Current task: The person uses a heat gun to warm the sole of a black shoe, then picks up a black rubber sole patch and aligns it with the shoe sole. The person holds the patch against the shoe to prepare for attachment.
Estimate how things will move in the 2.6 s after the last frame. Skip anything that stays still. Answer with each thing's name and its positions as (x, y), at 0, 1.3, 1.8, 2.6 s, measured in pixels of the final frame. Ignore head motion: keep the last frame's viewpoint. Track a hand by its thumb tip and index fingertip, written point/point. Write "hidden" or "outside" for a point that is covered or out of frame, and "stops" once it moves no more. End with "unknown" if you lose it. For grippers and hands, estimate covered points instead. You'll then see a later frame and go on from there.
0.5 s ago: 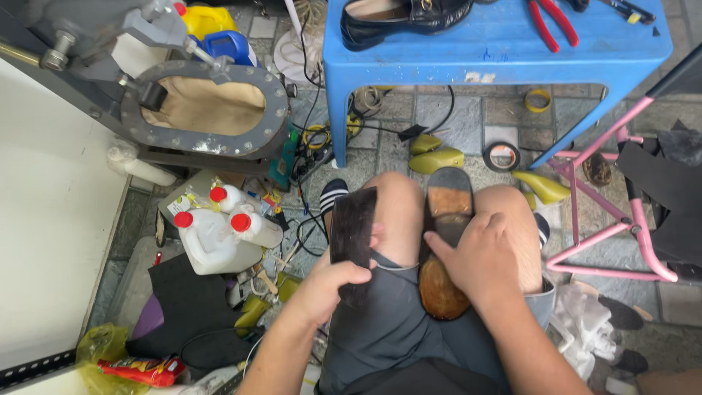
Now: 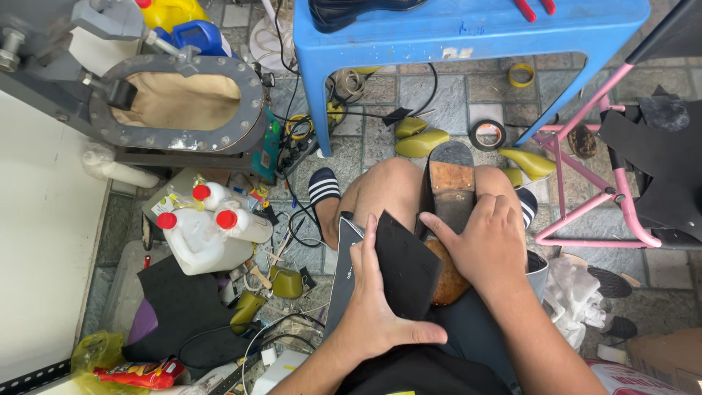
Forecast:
black rubber sole patch: (405, 267) (462, 290) (467, 296) (461, 287)
black shoe with worn brown sole: (450, 219) (461, 229) stops
left hand: (443, 340)/(362, 222) (430, 280)/(426, 276) (410, 262)/(416, 255) (431, 243)/(432, 241)
right hand: (426, 221)/(486, 204) (503, 276)/(496, 271) (511, 283)/(507, 278) (503, 277)/(499, 276)

